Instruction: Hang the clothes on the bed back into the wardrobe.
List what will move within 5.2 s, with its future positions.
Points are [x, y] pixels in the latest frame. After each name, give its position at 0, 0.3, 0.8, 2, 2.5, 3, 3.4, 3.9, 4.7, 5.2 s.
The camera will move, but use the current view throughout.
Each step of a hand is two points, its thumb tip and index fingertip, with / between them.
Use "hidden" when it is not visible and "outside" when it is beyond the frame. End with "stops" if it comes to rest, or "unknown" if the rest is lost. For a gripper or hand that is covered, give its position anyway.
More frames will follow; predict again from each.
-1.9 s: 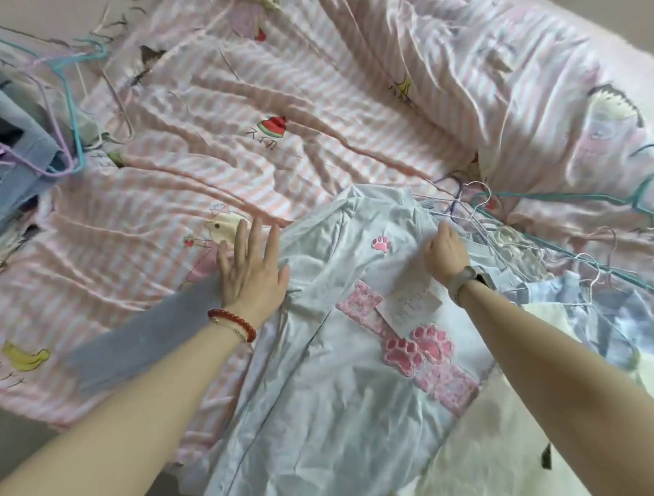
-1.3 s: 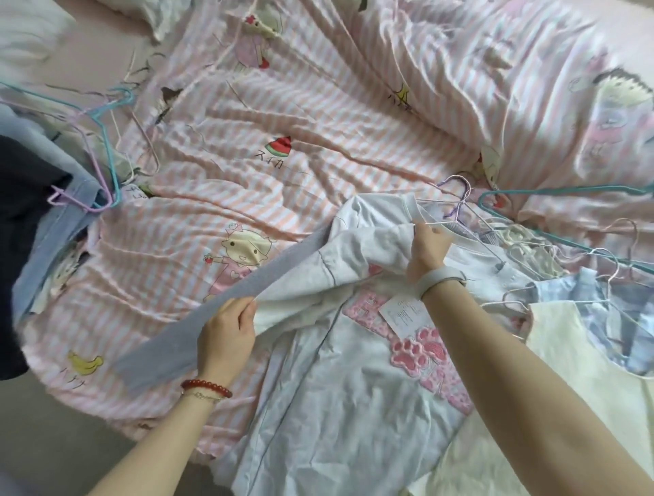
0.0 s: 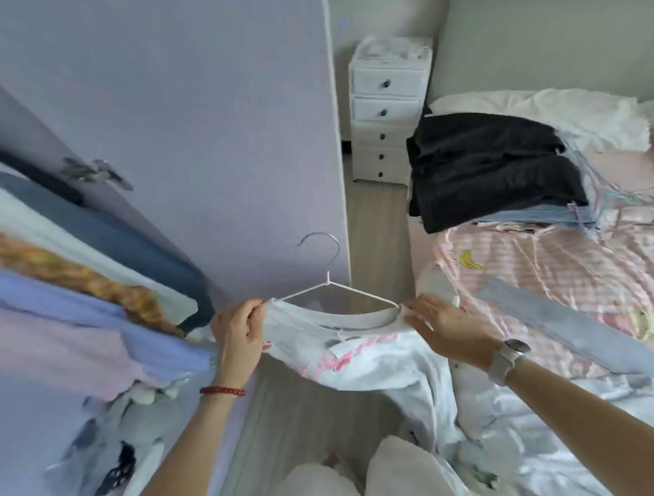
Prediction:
white shirt with pink paw print on hanger: [368, 363] [243, 381] [104, 426] outside outside stops
white embellished top on hanger: [562, 440] [562, 440] [562, 440] [562, 440] [562, 440] [562, 440] [562, 440] outside outside outside
left hand: [260, 305]/[265, 312] [43, 406]/[60, 400] outside unknown
right hand: [405, 311]/[400, 299] [233, 350]/[239, 347] outside outside [153, 280]/[139, 247] [552, 350]/[559, 333] outside outside outside outside

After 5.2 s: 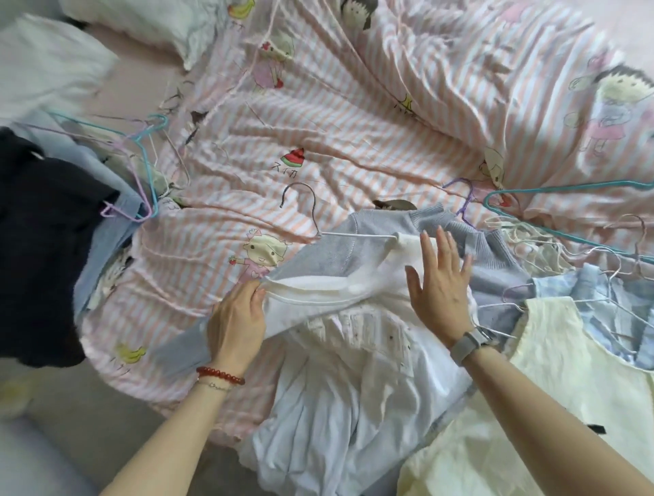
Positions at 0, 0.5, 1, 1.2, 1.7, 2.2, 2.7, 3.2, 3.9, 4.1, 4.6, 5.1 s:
white embellished top on hanger: [358, 358] [244, 472] outside outside outside hidden hidden hidden hidden hidden hidden hidden
grey lettered sweater on purple hanger: [378, 235] [378, 235] [378, 235] [378, 235] [378, 235] [378, 235] [378, 235] [378, 235] [378, 235] [378, 235] [394, 329] [392, 327]
left hand: [256, 287]/[262, 283] outside outside unknown
right hand: [410, 266]/[423, 236] [165, 401]/[168, 382] outside unknown

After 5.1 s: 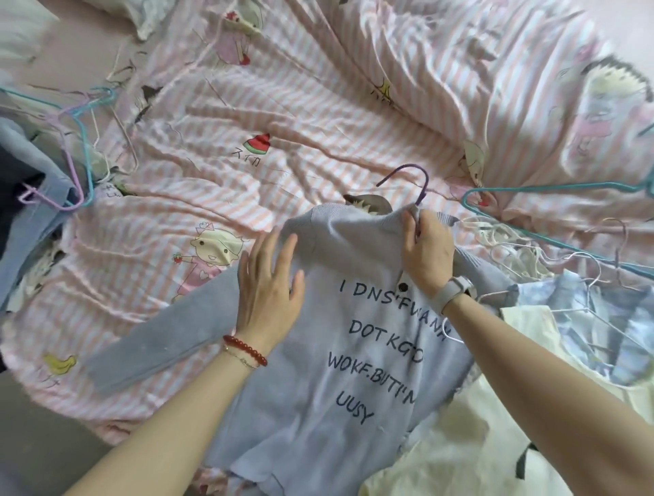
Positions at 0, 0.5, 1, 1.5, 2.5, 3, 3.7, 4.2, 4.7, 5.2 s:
grey lettered sweater on purple hanger: [358, 337] [280, 417] outside hidden hidden hidden hidden hidden hidden hidden
left hand: [298, 270]/[292, 235] [96, 376]/[116, 373] unknown
right hand: [409, 212]/[411, 229] [176, 304]/[184, 287] outside unknown

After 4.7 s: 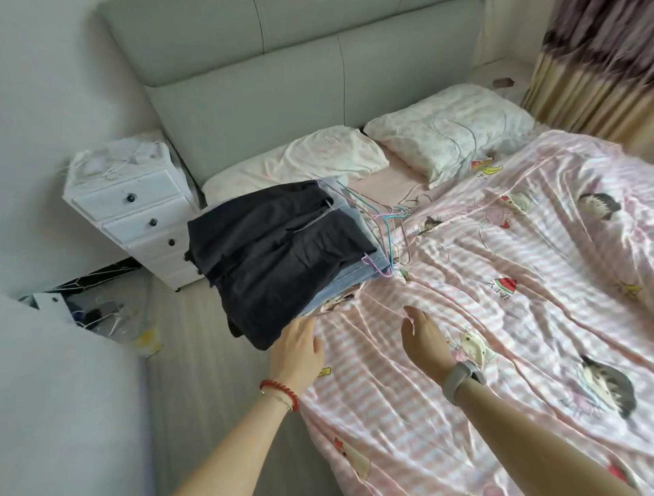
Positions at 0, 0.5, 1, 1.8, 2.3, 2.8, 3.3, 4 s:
black trousers on pink hanger: [276, 251] [276, 251] [275, 239] [294, 248] [288, 410] outside outside hidden
left hand: [316, 333]/[314, 313] [332, 263]/[327, 245] [335, 271]/[338, 261] [231, 131]/[227, 135] [237, 355]/[244, 351] outside unknown
right hand: [406, 321]/[405, 307] [388, 246]/[389, 248] [382, 211]/[379, 221] [361, 122]/[371, 145] [343, 238]/[340, 236] outside unknown

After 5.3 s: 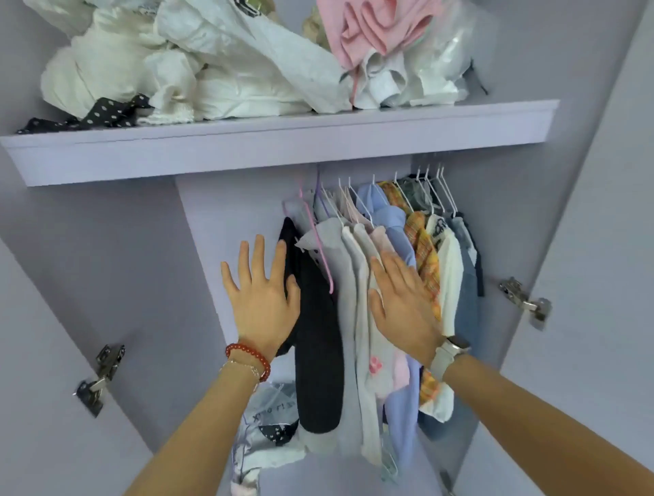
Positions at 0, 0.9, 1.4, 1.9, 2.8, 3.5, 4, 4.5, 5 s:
light blue jeans on teal hanger: outside outside outside outside outside outside outside outside [277, 437]
left hand: [288, 277]/[280, 245] outside unknown

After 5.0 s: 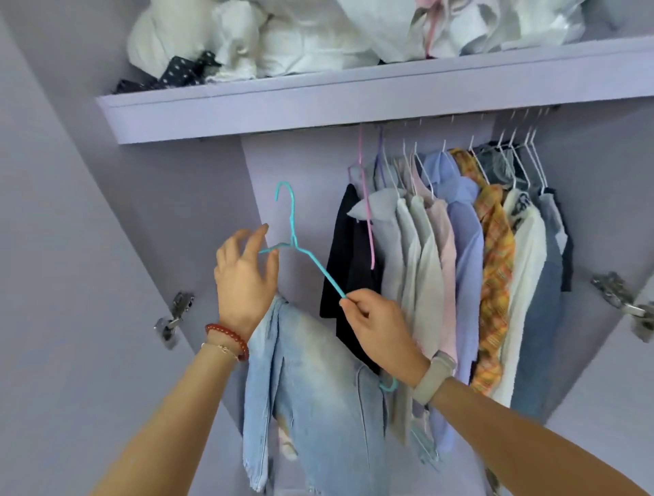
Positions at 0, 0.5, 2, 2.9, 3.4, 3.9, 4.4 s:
light blue jeans on teal hanger: [317, 389] [315, 273] hidden hidden hidden hidden hidden
left hand: [271, 249]/[262, 225] [263, 162]/[251, 111] outside unknown
right hand: [342, 298]/[345, 308] [326, 188]/[323, 196] unknown

